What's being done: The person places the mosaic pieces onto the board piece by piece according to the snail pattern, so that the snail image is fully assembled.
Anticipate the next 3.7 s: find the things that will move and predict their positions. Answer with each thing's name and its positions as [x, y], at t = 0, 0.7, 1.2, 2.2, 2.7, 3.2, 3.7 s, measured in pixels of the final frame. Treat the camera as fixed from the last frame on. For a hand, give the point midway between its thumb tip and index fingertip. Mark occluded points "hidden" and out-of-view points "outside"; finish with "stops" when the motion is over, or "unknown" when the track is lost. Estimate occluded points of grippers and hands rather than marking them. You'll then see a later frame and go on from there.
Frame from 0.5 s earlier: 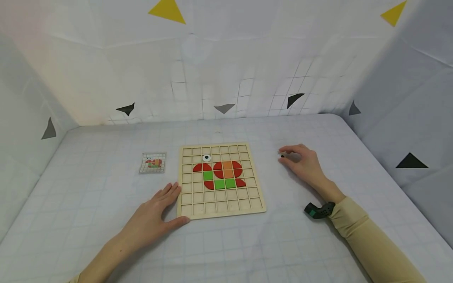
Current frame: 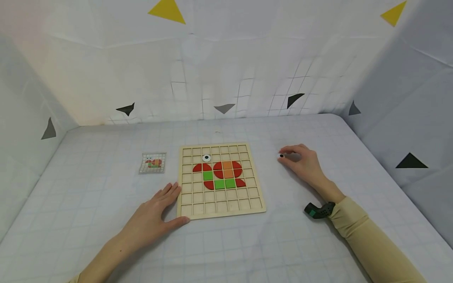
round white eye mosaic piece: [282, 156] [280, 155] [280, 155] [222, 154] [198, 157] stops
right hand: [285, 156] [286, 155] [286, 155] [227, 154] [201, 158] [201, 158] [249, 162]

